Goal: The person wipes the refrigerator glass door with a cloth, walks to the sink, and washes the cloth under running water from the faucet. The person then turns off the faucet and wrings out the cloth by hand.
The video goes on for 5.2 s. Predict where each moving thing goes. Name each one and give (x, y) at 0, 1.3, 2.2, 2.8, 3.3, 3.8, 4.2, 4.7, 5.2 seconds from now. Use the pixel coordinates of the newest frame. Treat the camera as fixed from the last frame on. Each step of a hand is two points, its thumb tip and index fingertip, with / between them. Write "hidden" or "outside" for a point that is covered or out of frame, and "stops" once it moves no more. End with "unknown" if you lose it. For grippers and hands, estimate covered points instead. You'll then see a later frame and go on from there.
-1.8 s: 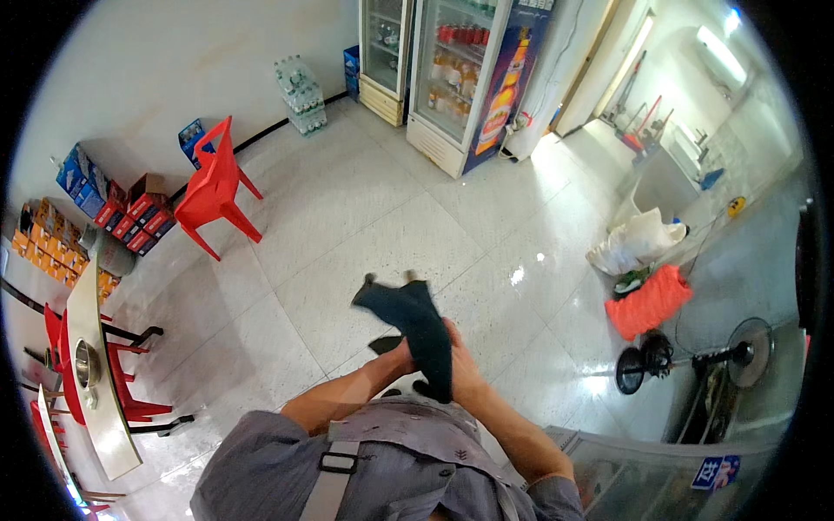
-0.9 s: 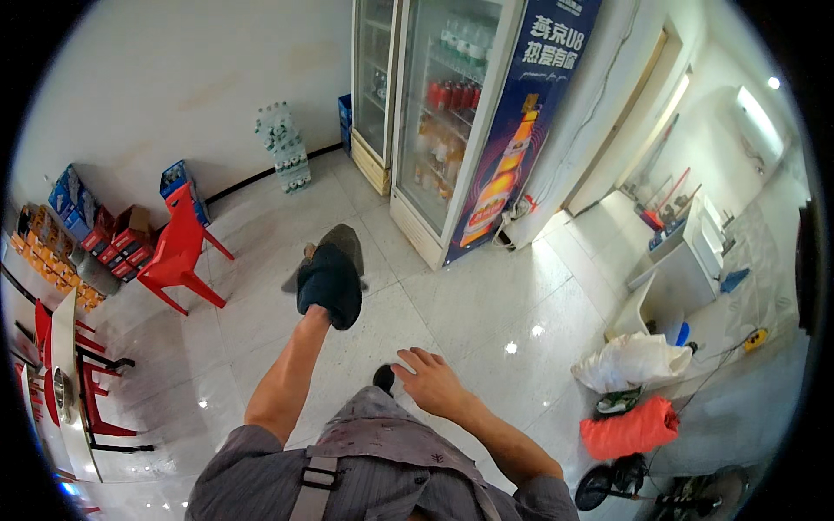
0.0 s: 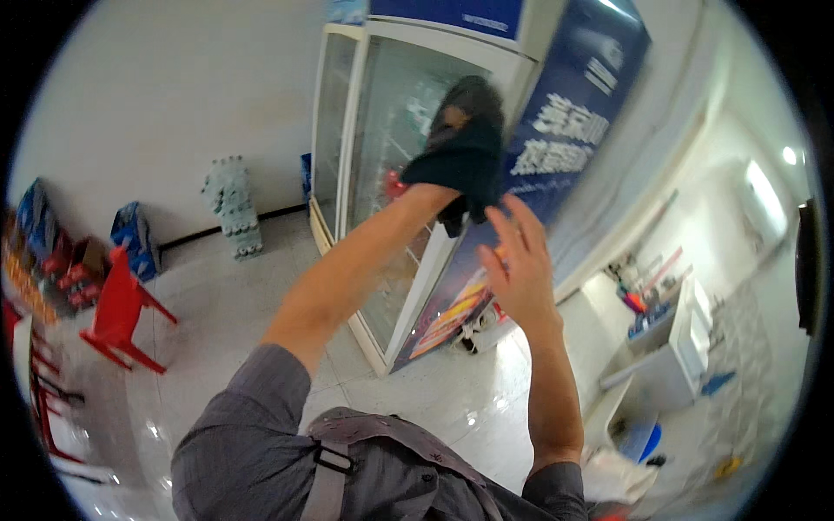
dark teal and gray cloth: (463, 146) (350, 174) (371, 291) (352, 301) (386, 227) (381, 348) (283, 332) (241, 296) (253, 217)
left hand: (475, 171)/(477, 144) (370, 155)/(348, 144) (355, 308)/(359, 291) (351, 276)/(357, 279) (417, 266)/(411, 256) (403, 347)/(396, 335) (288, 306)/(297, 314) (242, 272)/(252, 270) (270, 200)/(273, 200)
right hand: (483, 251)/(488, 215) (488, 148)/(537, 117) (529, 125)/(556, 107) (488, 133)/(530, 114) (510, 163)/(572, 148) unknown

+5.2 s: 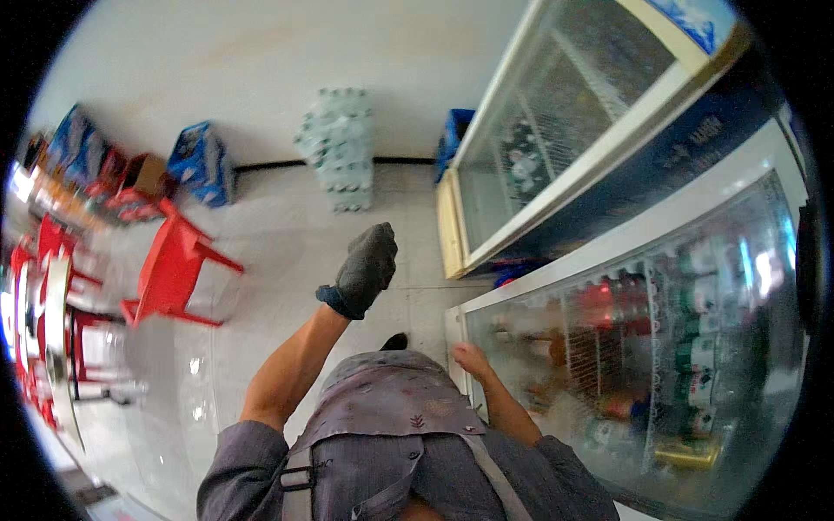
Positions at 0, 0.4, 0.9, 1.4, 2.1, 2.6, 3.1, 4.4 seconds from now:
dark teal and gray cloth: (364, 271) (538, 98) (613, 78) (510, 80) (619, 63) (473, 213) (511, 216) (375, 481)
left hand: (400, 252)/(403, 241) (561, 90)/(555, 65) (607, 70)/(610, 52) (532, 62)/(525, 51) (606, 74)/(606, 63) (479, 210)/(476, 209) (519, 229)/(519, 225) (358, 487)/(360, 491)
right hand: (452, 356)/(454, 355) (452, 311)/(456, 306) (461, 282)/(468, 282) (454, 298)/(457, 296) (479, 290)/(487, 288) (414, 363)/(420, 362) (407, 375)/(412, 378) (337, 497)/(339, 495)

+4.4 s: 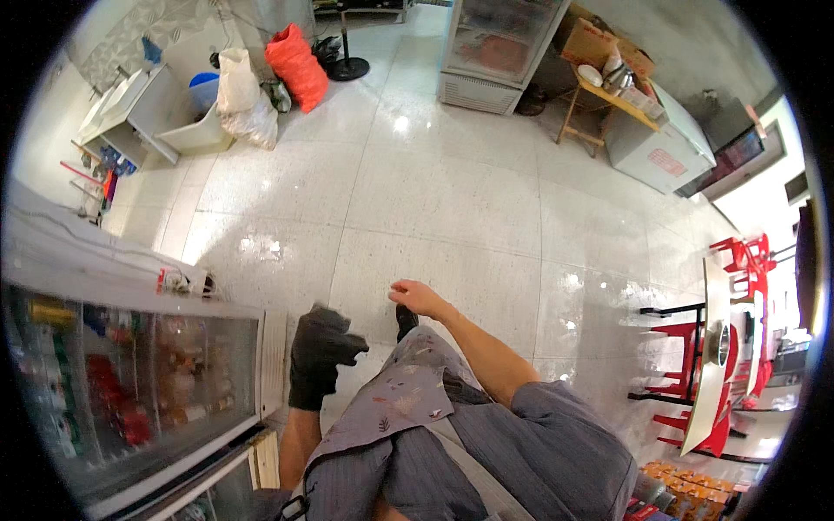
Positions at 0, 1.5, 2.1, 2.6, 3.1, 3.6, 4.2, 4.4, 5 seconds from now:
dark teal and gray cloth: (321, 352) (225, 126) (160, 133) (120, 137) (98, 142) (94, 120) (96, 106) (96, 103) (100, 97)
left hand: (343, 344)/(344, 335) (206, 133)/(215, 134) (148, 161)/(154, 159) (111, 167)/(117, 164) (88, 158)/(93, 152) (91, 129)/(93, 126) (96, 107)/(100, 102) (94, 105)/(100, 100) (92, 100)/(97, 92)
right hand: (393, 294)/(396, 286) (255, 82)/(254, 81) (165, 101)/(162, 102) (132, 100)/(131, 100) (107, 118)/(107, 119) (90, 125)/(88, 125) (93, 114)/(93, 110) (93, 112)/(93, 108) (134, 95)/(137, 96)

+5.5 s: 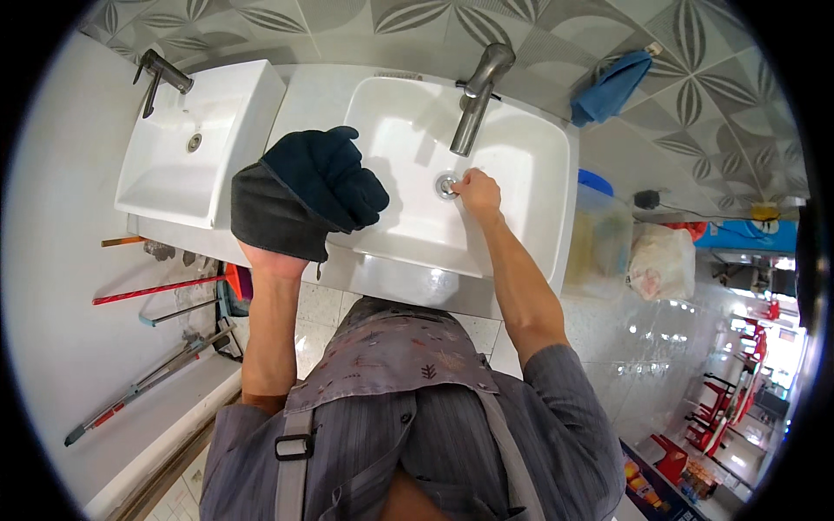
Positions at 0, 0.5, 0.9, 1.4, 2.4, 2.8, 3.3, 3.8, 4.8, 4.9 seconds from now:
dark teal and gray cloth: (306, 191) (330, 196) (335, 206) (362, 219) (411, 207) (435, 217) (478, 168) (478, 106) (251, 149) (221, 164)
metal faucet lever handle: (489, 66) (489, 66) (495, 64) (511, 69) stops
left hand: (243, 195)/(278, 158) (278, 184)/(317, 159) (283, 191)/(323, 168) (328, 194)/(366, 180) (326, 149)/(362, 149) (467, 171)/(467, 182) (401, 175)/(408, 156) outside (107, 186)/(130, 170) (94, 222)/(112, 205)
right hand: (455, 185)/(467, 189) (506, 97)/(489, 104) (490, 69)/(478, 71) (400, 237)/(419, 193) (531, 216)/(534, 204) (495, 206)/(486, 110) (566, 113)/(562, 108) (634, 101)/(633, 85) (168, 361)/(128, 331) (155, 395)/(115, 374)

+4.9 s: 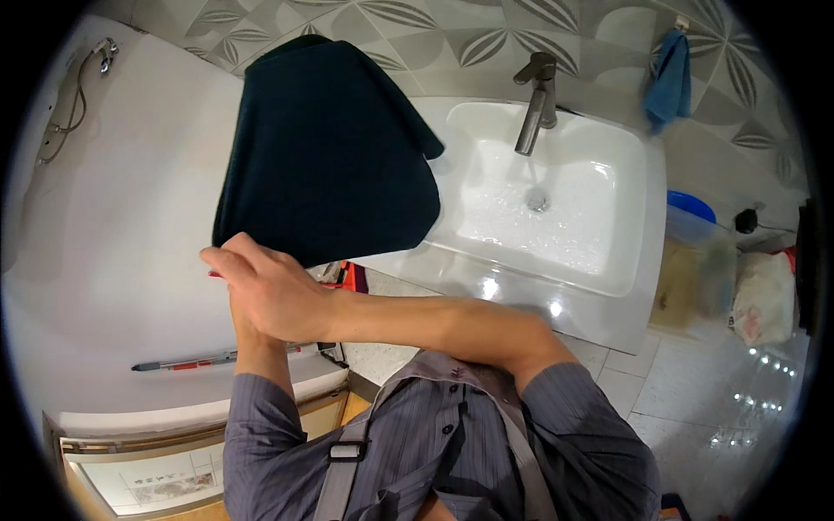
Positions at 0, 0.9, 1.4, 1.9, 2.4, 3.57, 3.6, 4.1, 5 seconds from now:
dark teal and gray cloth: (328, 154) (471, 156) (528, 233) (533, 211) (521, 211) (540, 211) (543, 212) (528, 209) (539, 211)
left hand: (227, 185)/(244, 177) (340, 69)/(356, 66) (431, 215)/(440, 213) (449, 218)/(460, 203) (503, 176)/(518, 195) (502, 179)/(512, 196) (502, 177)/(512, 195) (503, 179)/(515, 192) (508, 203)/(500, 200)
right hand: (236, 285)/(213, 256) (623, 128)/(619, 104) (618, 254)/(611, 243) (611, 242)/(608, 236) (523, 198)/(535, 185) (566, 191)/(583, 187) (555, 194)/(569, 189) (562, 191)/(577, 193) (584, 204)/(604, 193)

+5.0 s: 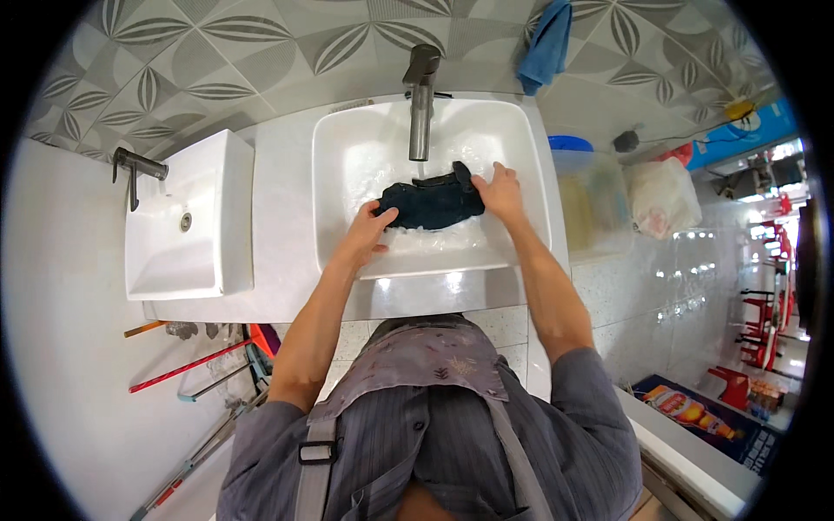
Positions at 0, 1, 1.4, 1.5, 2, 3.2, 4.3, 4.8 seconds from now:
dark teal and gray cloth: (429, 203) (379, 188) (429, 197) (422, 194) (411, 202) (425, 194) (431, 202) (416, 214)
left hand: (398, 208)/(385, 205) (367, 182)/(397, 190) (376, 181)/(389, 196) (376, 177)/(391, 197) (379, 184)/(395, 193) (419, 227)/(408, 192) (387, 175)/(404, 189) (395, 182)/(409, 189)
right hand: (471, 181)/(488, 165) (373, 211)/(374, 201) (455, 176)/(469, 166) (438, 185)/(451, 176) (434, 177)/(447, 171) (422, 210)/(427, 179) (456, 174)/(470, 162) (420, 172)/(431, 172)

